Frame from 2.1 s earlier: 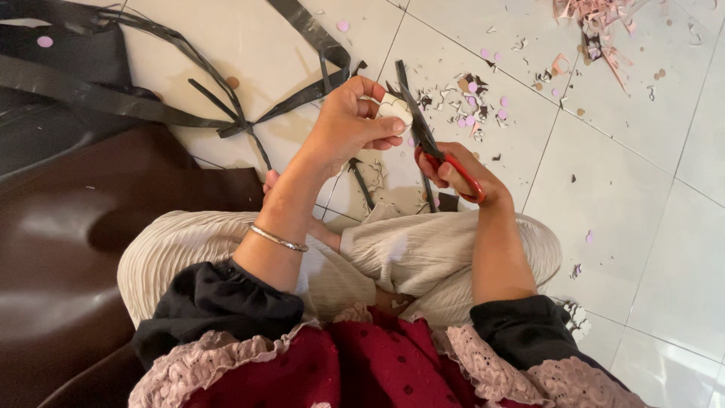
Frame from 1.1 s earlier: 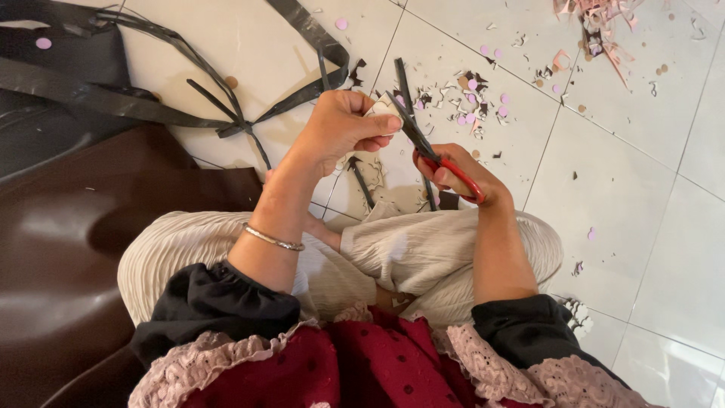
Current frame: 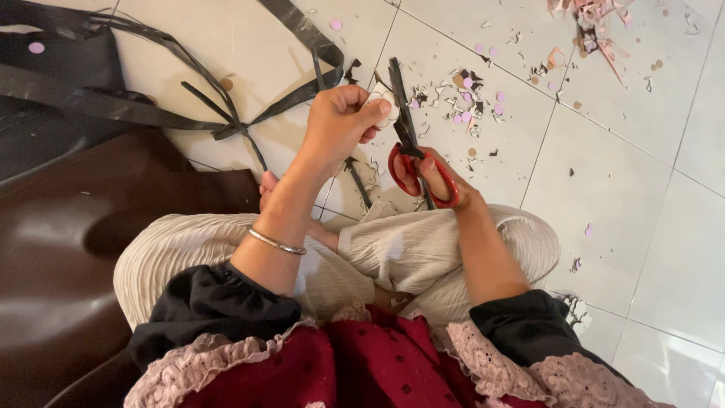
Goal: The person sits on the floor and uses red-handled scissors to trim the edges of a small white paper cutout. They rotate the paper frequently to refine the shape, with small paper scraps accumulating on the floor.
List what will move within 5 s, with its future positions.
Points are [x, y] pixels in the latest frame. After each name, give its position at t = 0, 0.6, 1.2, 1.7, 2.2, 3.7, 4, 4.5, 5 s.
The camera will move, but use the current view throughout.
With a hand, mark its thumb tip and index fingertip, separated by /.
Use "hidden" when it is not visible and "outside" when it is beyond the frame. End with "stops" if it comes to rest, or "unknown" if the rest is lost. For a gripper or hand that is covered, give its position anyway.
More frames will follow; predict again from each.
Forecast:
white paper flower cutout: [383, 104] [388, 103] [390, 103] [392, 102] [391, 101] [356, 69] [362, 71] stops
left hand: [387, 101]/[376, 115] [392, 96]/[383, 115] [393, 96]/[385, 115] [395, 96]/[386, 115] [394, 98]/[381, 119] [364, 77]/[363, 66] [373, 79]/[367, 69] [373, 80]/[369, 70] [373, 84]/[370, 78]
right hand: [433, 163]/[405, 179] [426, 162]/[400, 174] [423, 161]/[399, 172] [427, 160]/[404, 172] [440, 160]/[417, 175] [407, 170]/[409, 169] [405, 165]/[407, 165] [411, 163]/[414, 171] [413, 165]/[421, 170]

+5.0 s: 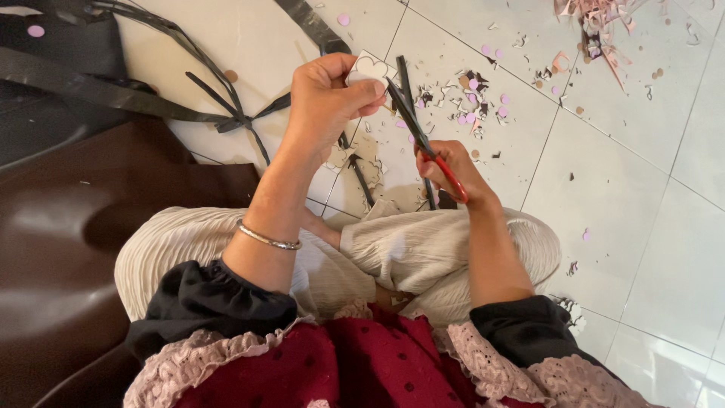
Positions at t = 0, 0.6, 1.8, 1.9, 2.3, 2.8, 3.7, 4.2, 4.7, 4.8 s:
red-handled scissors: [425, 144] [427, 150] [422, 143] [421, 144] [421, 145] [422, 145] [423, 147] [429, 128] [415, 134] [415, 134]
white paper flower cutout: [370, 73] [370, 85] [362, 67] [364, 69] [375, 64] [384, 72] [385, 70] [367, 73] [392, 101] [394, 101]
left hand: [380, 82]/[376, 75] [375, 98]/[375, 88] [359, 76]/[360, 73] [359, 76]/[363, 71] [368, 76]/[364, 47] [370, 77]/[367, 50] [371, 75]/[367, 52] [377, 86]/[369, 60] [402, 100]/[395, 99] [402, 101]/[396, 102]
right hand: [415, 165]/[422, 170] [421, 177]/[434, 180] [412, 166]/[416, 163] [410, 166]/[416, 164] [409, 168]/[418, 166] [412, 171]/[418, 167] [413, 170]/[428, 174] [419, 147]/[408, 145] [407, 158]/[399, 157] [409, 158]/[400, 155]

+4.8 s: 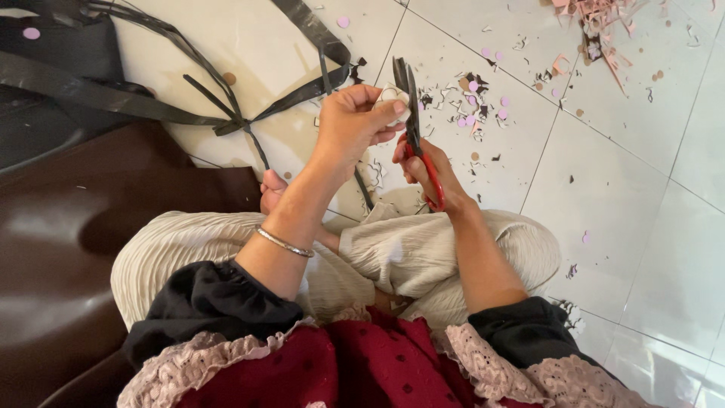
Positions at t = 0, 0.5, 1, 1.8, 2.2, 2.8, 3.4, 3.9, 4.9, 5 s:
white paper flower cutout: [393, 103] [397, 108] [398, 111] [372, 80] [364, 69] [365, 68] [373, 80] [398, 107] [409, 118] [409, 117]
left hand: [401, 103]/[395, 104] [401, 105]/[393, 111] [402, 107]/[396, 114] [381, 84]/[378, 75] [373, 77]/[370, 66] [374, 75]/[367, 66] [378, 82]/[372, 75] [404, 109]/[393, 91] [412, 117]/[399, 116] [414, 115]/[402, 109]
right hand: [408, 160]/[399, 157] [418, 159]/[405, 168] [425, 163]/[409, 170] [415, 163]/[414, 165] [406, 169]/[413, 167] [408, 170]/[421, 168] [425, 163]/[408, 161] [428, 167]/[394, 167] [410, 163]/[405, 172] [411, 164]/[405, 172]

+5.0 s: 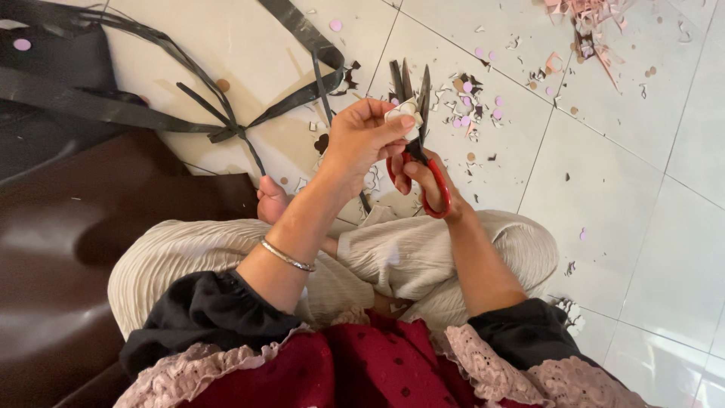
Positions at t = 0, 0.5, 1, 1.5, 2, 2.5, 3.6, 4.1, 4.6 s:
red-handled scissors: [416, 145] [429, 149] [455, 173] [461, 195] [462, 206] [462, 203] [461, 201] [460, 199] [464, 183]
white paper flower cutout: [404, 119] [415, 118] [434, 141] [447, 166] [443, 178] [439, 179] [433, 178] [430, 178] [428, 170]
left hand: [409, 117]/[397, 112] [417, 109]/[412, 109] [442, 127]/[437, 126] [451, 150]/[445, 147] [441, 164]/[434, 157] [441, 164]/[426, 159] [438, 162]/[427, 155] [436, 160]/[423, 157] [432, 147]/[422, 141]
right hand: [407, 166]/[401, 174] [420, 169]/[406, 175] [440, 216]/[425, 184] [456, 257]/[426, 191] [464, 269]/[432, 209] [460, 266]/[436, 213] [483, 278]/[431, 209] [477, 274]/[447, 224] [488, 260]/[446, 212]

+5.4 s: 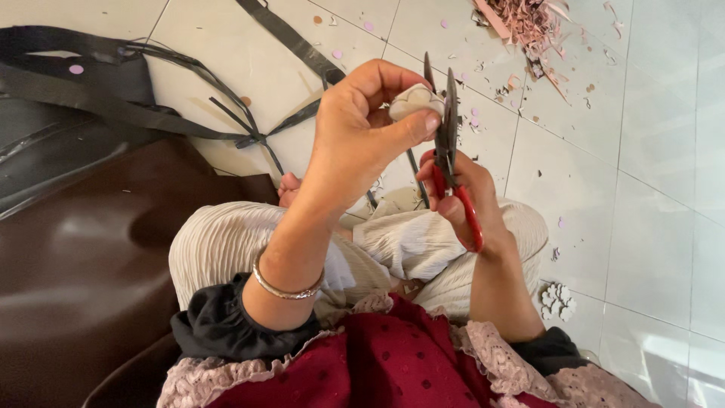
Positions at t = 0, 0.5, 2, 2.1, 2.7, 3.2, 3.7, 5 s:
red-handled scissors: [446, 159] [448, 155] [454, 169] [454, 167] [455, 173] [456, 174] stops
white paper flower cutout: [416, 105] [421, 113] [398, 94] [396, 88] [399, 86] [396, 86] [392, 77] [403, 84]
left hand: [432, 116]/[423, 87] [435, 121]/[428, 97] [418, 102]/[416, 81] [415, 100]/[412, 77] [414, 101]/[410, 81] [411, 97]/[405, 84] [392, 94]/[400, 88] [398, 104]/[397, 75]
right hand: [449, 203]/[424, 174] [461, 203]/[421, 174] [440, 202]/[440, 180] [439, 204]/[443, 187] [440, 207]/[447, 192] [440, 207]/[454, 200] [442, 206]/[448, 193] [442, 211]/[453, 196]

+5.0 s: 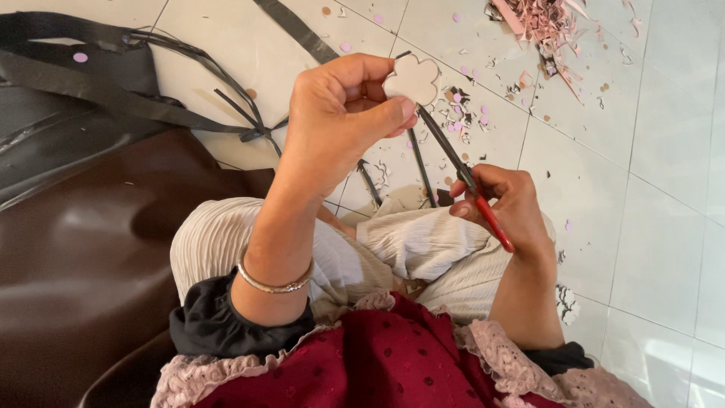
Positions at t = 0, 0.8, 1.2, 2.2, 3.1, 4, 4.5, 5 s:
red-handled scissors: [466, 178] [505, 153] [464, 147] [540, 117] [481, 133] [460, 157] [463, 167] [462, 156]
white paper flower cutout: [412, 80] [408, 77] [414, 82] [435, 120] [427, 116] [434, 128] [432, 138] [426, 128]
left hand: [407, 101]/[406, 71] [402, 88]/[399, 81] [417, 93]/[403, 70] [432, 120]/[432, 116] [418, 110]/[430, 98] [436, 127]/[416, 51] [436, 135]/[423, 58] [437, 132]/[428, 67]
right hand: [447, 211]/[459, 195] [477, 201]/[480, 179] [452, 199]/[441, 144] [475, 123]/[480, 117] [464, 159]/[448, 142] [475, 200]/[435, 180] [481, 211]/[450, 195] [471, 201]/[444, 181]

